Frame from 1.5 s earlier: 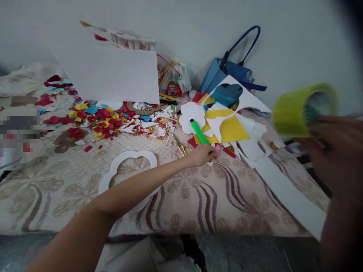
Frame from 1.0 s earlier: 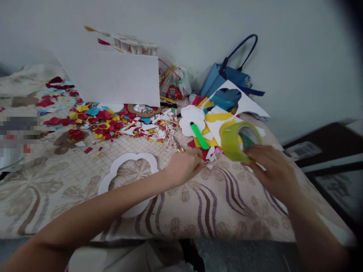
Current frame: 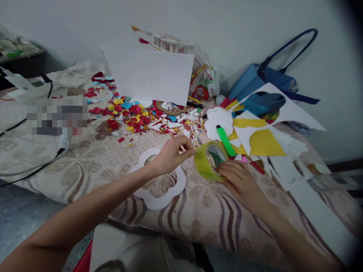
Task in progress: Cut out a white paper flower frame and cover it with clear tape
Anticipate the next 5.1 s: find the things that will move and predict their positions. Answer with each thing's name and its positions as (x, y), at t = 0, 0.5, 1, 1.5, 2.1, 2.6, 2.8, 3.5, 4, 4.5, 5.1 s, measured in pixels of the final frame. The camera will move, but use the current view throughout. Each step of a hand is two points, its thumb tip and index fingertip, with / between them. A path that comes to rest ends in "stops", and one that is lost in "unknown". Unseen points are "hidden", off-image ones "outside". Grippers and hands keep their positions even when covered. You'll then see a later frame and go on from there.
roll of yellowish clear tape: (211, 161) (201, 171) (196, 166) (187, 148) (186, 169) (184, 165) (184, 157) (190, 156) (188, 158) (187, 159) (186, 160)
left hand: (194, 151)/(193, 154) (182, 157)/(181, 161) (168, 153)/(165, 158) (144, 139)/(143, 144) (142, 150)/(140, 155) (138, 158)/(135, 163) (136, 155)/(134, 159) (139, 153)/(138, 157) (142, 157)/(141, 161) stops
right hand: (221, 179)/(215, 174) (213, 185)/(209, 179) (203, 183)/(200, 162) (195, 153)/(181, 140) (182, 160)/(178, 156) (183, 163)/(178, 153) (185, 162)/(181, 144) (188, 160)/(183, 146) (180, 159)/(182, 155) (178, 160)/(183, 156) (177, 160)/(181, 156)

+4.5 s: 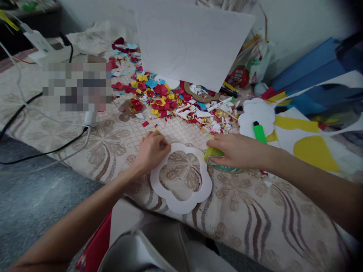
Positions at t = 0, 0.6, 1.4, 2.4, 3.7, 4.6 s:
roll of yellowish clear tape: (222, 158) (219, 158) (208, 156) stops
left hand: (167, 146)/(166, 150) (167, 146)/(166, 150) (167, 147)/(166, 146) (176, 172)/(177, 149) (136, 99)/(141, 98) (169, 131)/(175, 113)
right hand: (211, 157)/(216, 153) (209, 157)/(212, 153) (207, 158)/(207, 152) stops

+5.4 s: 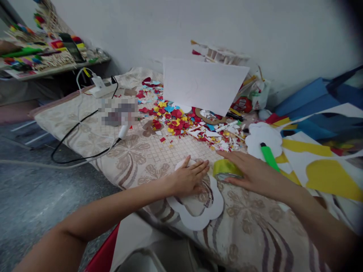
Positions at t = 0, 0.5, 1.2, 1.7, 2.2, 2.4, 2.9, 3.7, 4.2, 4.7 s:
roll of yellowish clear tape: (228, 170) (234, 172) (236, 174) (238, 178) (235, 177) (235, 176) (236, 177) (238, 180) (239, 182) (246, 184)
white paper flower frame: (195, 194) (195, 193) (193, 195) (192, 196) (193, 195) (192, 195) (191, 194) (191, 200) (187, 207) (190, 207)
left hand: (206, 192)/(211, 169) (195, 181)/(201, 166) (193, 184)/(203, 169) (193, 184)/(203, 171) (204, 185)/(209, 167) (215, 202)/(219, 177) (197, 182)/(202, 165) (208, 201)/(215, 179) (207, 206)/(215, 185) (228, 189)/(232, 173)
right hand: (225, 178)/(218, 153) (235, 179)/(240, 156) (242, 180)/(240, 167) (245, 185)/(240, 173) (242, 183)/(236, 170) (242, 182)/(236, 171) (244, 183)/(238, 171) (245, 186)/(242, 173) (241, 186)/(237, 169) (321, 183)/(311, 179)

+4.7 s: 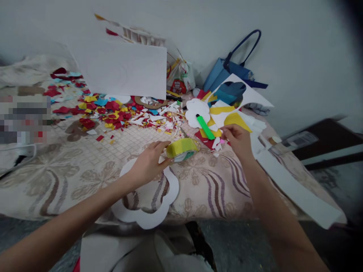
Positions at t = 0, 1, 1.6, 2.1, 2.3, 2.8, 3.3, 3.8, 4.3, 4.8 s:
roll of yellowish clear tape: (183, 150) (179, 153) (172, 148) (165, 146) (165, 147) (164, 146) (155, 141) (158, 143) (159, 146) (179, 152)
white paper flower frame: (145, 192) (144, 195) (146, 193) (147, 192) (148, 192) (150, 193) (153, 193) (158, 195) stops
gold-handled scissors: (201, 144) (217, 149) (196, 182) (180, 175) (179, 174) (177, 174) (179, 168) (183, 169) (192, 170) (204, 166)
left hand: (171, 159)/(172, 146) (173, 152)/(171, 139) (170, 152)/(164, 147) (163, 149)/(156, 147) (163, 151)/(156, 149) (163, 152)/(156, 148) (149, 142)/(148, 145) (151, 143)/(150, 147) (151, 147)/(150, 149) (170, 145)/(170, 149)
right hand: (224, 129)/(221, 129) (214, 153)/(215, 149) (199, 193)/(202, 186) (182, 181)/(188, 176) (179, 179)/(185, 173) (177, 175)/(182, 171) (181, 172)/(185, 172) (186, 171)/(191, 173) (193, 170)/(197, 172) (192, 148)/(189, 136)

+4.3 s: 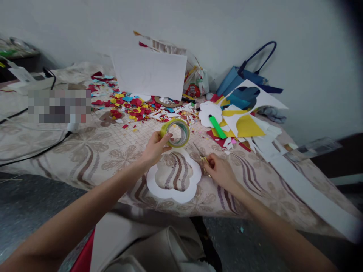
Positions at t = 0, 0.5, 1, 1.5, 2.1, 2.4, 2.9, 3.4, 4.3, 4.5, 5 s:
roll of yellowish clear tape: (175, 134) (194, 137) (200, 134) (199, 136) (219, 123) (215, 146) (196, 179) (211, 155) (208, 154) (205, 154) (200, 154)
gold-handled scissors: (203, 159) (215, 155) stops
left hand: (169, 133)/(167, 136) (188, 128)/(187, 134) (180, 146)/(186, 154) (182, 144)/(184, 153) (171, 131)/(168, 139) (152, 141)/(149, 148) (150, 158)/(146, 165) (152, 152)/(147, 158) (151, 158)/(146, 160) stops
right hand: (204, 161)/(207, 164) (206, 134)/(203, 127) (208, 136)/(205, 134) (206, 140)/(202, 135) (223, 134)/(229, 119) (221, 148)/(223, 131) (203, 174)/(202, 165) (217, 161)/(218, 142) (209, 159)/(197, 147) (203, 160)/(194, 149) (198, 160)/(192, 153)

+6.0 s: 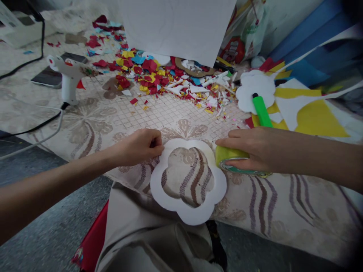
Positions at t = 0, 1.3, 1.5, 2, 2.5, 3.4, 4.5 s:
roll of yellowish clear tape: (234, 158) (232, 160) (232, 159) (234, 161) (236, 162) (244, 160) (256, 163)
left hand: (162, 150)/(157, 151) (158, 149)/(154, 153) (154, 145)/(151, 147) (171, 203)/(175, 163) (165, 197)/(172, 161) (218, 194)/(214, 157) (248, 168)/(242, 152)
right hand: (226, 163)/(219, 151) (221, 161)/(219, 153) (222, 161)/(219, 153) (221, 161)/(219, 152) (225, 163)/(221, 154) (246, 170)/(250, 133) (294, 152)/(282, 141)

